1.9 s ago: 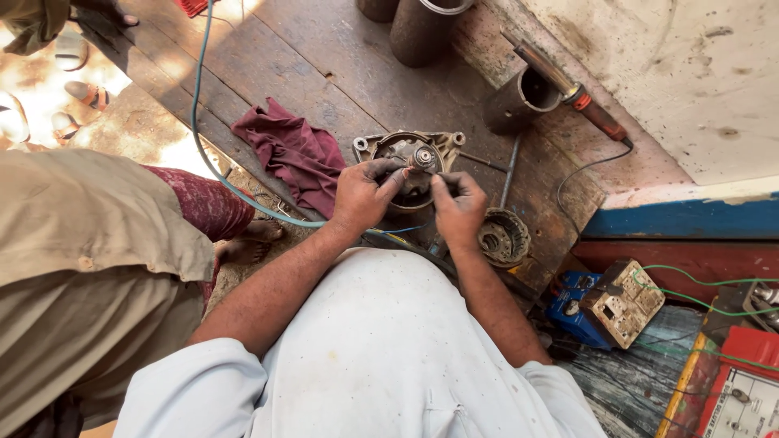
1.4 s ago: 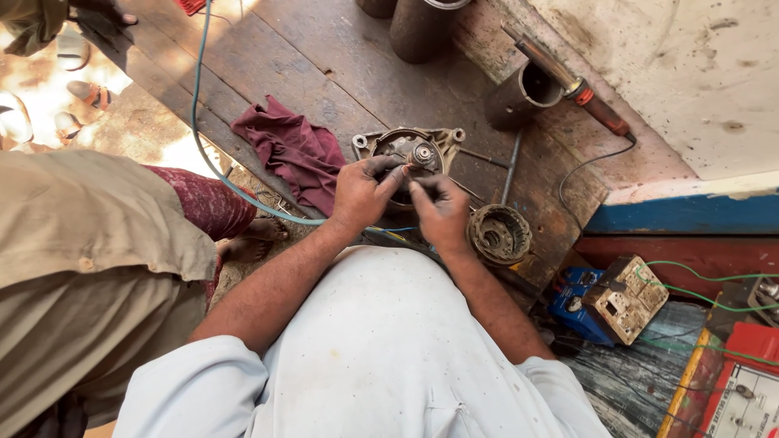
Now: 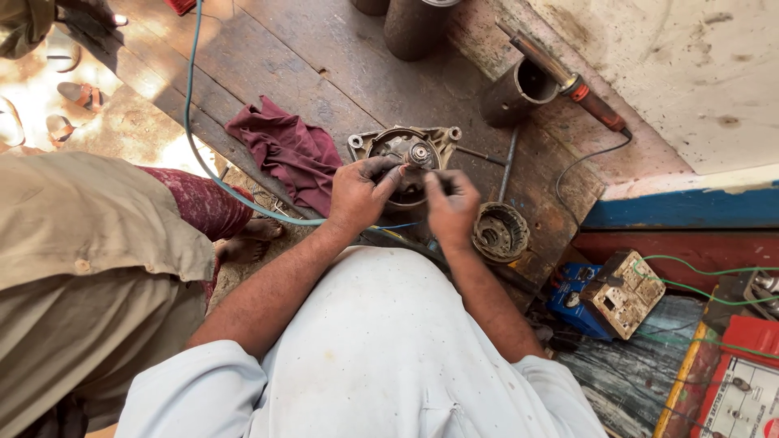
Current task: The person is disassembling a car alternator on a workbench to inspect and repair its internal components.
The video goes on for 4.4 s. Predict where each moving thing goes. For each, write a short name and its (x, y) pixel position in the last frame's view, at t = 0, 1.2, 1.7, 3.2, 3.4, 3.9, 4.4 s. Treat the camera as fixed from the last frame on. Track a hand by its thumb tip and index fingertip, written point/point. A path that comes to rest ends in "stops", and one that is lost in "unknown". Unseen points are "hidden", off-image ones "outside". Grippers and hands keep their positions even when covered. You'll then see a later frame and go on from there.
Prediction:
alternator rotor and front housing assembly: (407, 162) (395, 175) (397, 177) (392, 181) (389, 182) (386, 184) (393, 200)
left hand: (401, 168)/(400, 162) (346, 158)/(344, 159) (345, 158)/(351, 168) (341, 161)/(351, 170) (339, 163)/(350, 169) (336, 164)/(350, 169) (341, 176)/(354, 169)
right hand: (417, 182)/(418, 182) (447, 172)/(459, 147) (436, 135)/(428, 139) (425, 132)/(420, 142) (425, 130)/(423, 142) (418, 132)/(420, 138) (436, 169)/(430, 160)

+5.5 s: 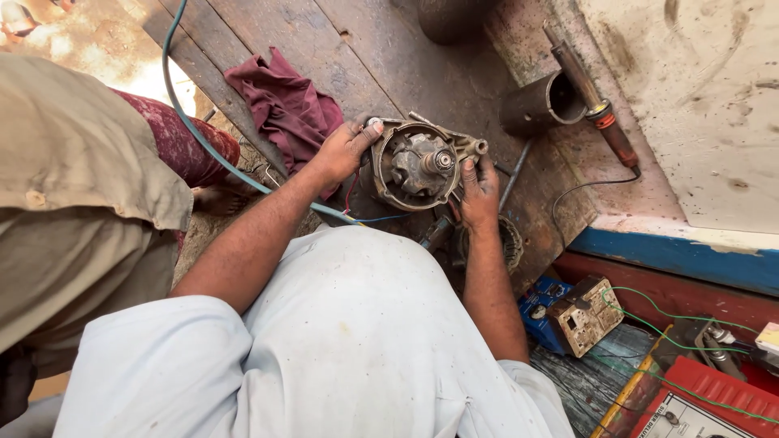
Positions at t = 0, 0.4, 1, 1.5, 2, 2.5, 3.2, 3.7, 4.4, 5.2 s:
alternator rotor and front housing assembly: (417, 164) (420, 163) (425, 152) (433, 143) (420, 146) (425, 148) (425, 148) (434, 153) (440, 149) (446, 148)
blue-grey cable with red and blue leads: (213, 153) (213, 153) (213, 153) (242, 133) (241, 152) (238, 142) (235, 146) (238, 153) (228, 133) (236, 106)
left hand: (380, 127)/(387, 133) (384, 127)/(390, 127) (371, 142)/(361, 132) (290, 184)/(283, 199) (253, 217)/(262, 235) (266, 215)/(271, 234) (262, 211)/(268, 232) (266, 210)/(275, 228) (267, 210)/(273, 224) (272, 207)/(277, 224)
right hand: (469, 163)/(465, 146) (468, 160)/(468, 143) (471, 159)/(478, 141) (479, 157)/(505, 136) (430, 144)/(451, 119) (536, 166)/(511, 149) (510, 156)/(495, 140) (474, 163)/(483, 127) (454, 151)/(468, 123) (454, 151)/(469, 125)

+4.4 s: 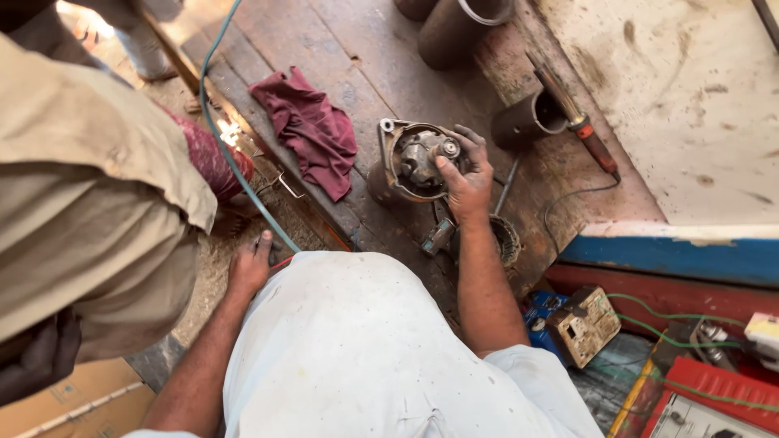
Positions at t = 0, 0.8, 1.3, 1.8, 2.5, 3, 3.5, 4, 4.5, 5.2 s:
blue-grey cable with red and blue leads: (230, 164) (246, 137) (246, 137) (248, 135) (251, 135) (249, 138) (253, 137) (253, 137) (307, 169) (327, 122)
left hand: (269, 234)/(275, 248) (274, 231)/(279, 248) (273, 232)/(279, 247) (272, 233)/(278, 249) (275, 233)/(279, 252) (276, 233)/(280, 250) (276, 234)/(280, 251) (279, 227)/(285, 248) (218, 17)/(260, 54) (375, 93)/(350, 37)
right hand: (439, 160)/(450, 135) (439, 161)/(451, 137) (473, 170)/(477, 155) (444, 162)/(453, 136) (449, 163)/(456, 139) (455, 167)/(463, 134) (443, 163)/(451, 137) (457, 168)/(476, 126) (539, 236)/(541, 197) (510, 264)/(523, 247)

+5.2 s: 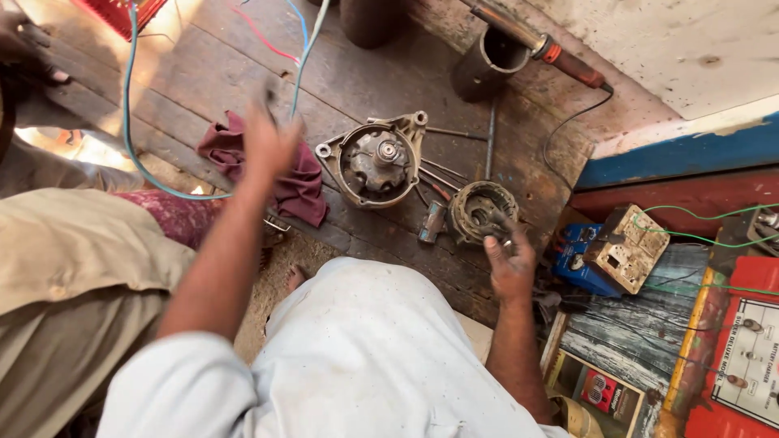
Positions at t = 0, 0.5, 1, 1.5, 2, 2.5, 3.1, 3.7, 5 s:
alternator rotor and front housing assembly: (376, 163) (376, 163) (390, 195) (385, 192) (372, 195) (370, 197) (469, 165) (409, 194) (392, 144)
blue-grey cable with red and blue leads: (213, 197) (232, 251) stops
left hand: (298, 120)/(252, 77) (334, 189)/(323, 161) (406, 243)/(368, 169) (411, 232)/(368, 155) (383, 215)/(346, 155) (340, 198)/(347, 164) (429, 242)/(390, 148) (386, 298)/(333, 150) (348, 240)/(366, 114)
right hand: (489, 238)/(500, 215) (484, 223)/(488, 203) (471, 224)/(471, 204) (454, 219)/(457, 199) (449, 196)/(430, 165) (386, 260)/(408, 179) (520, 217)/(492, 167) (445, 266)/(483, 165) (526, 162)/(490, 131)

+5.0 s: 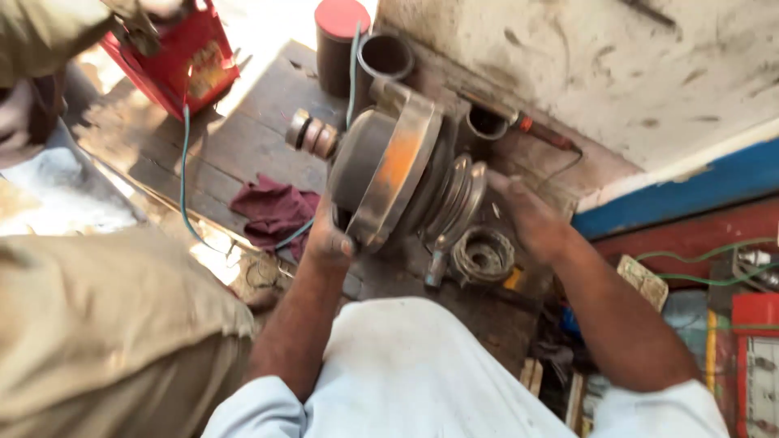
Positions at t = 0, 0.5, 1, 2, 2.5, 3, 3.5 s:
alternator rotor and front housing assembly: (392, 173) (407, 183) (428, 187) (444, 193) (450, 204) (436, 213) (419, 213)
left hand: (350, 249)/(369, 149) (362, 254)/(354, 140) (381, 258)/(368, 139) (402, 262)/(388, 149) (421, 270)/(401, 160) (434, 273)/(385, 166) (423, 263)/(375, 175)
right hand: (512, 186)/(482, 164) (497, 207)/(460, 191) (521, 239)/(491, 190) (510, 254)/(502, 177) (525, 238)/(503, 176) (522, 202)/(467, 185) (452, 197)/(420, 189)

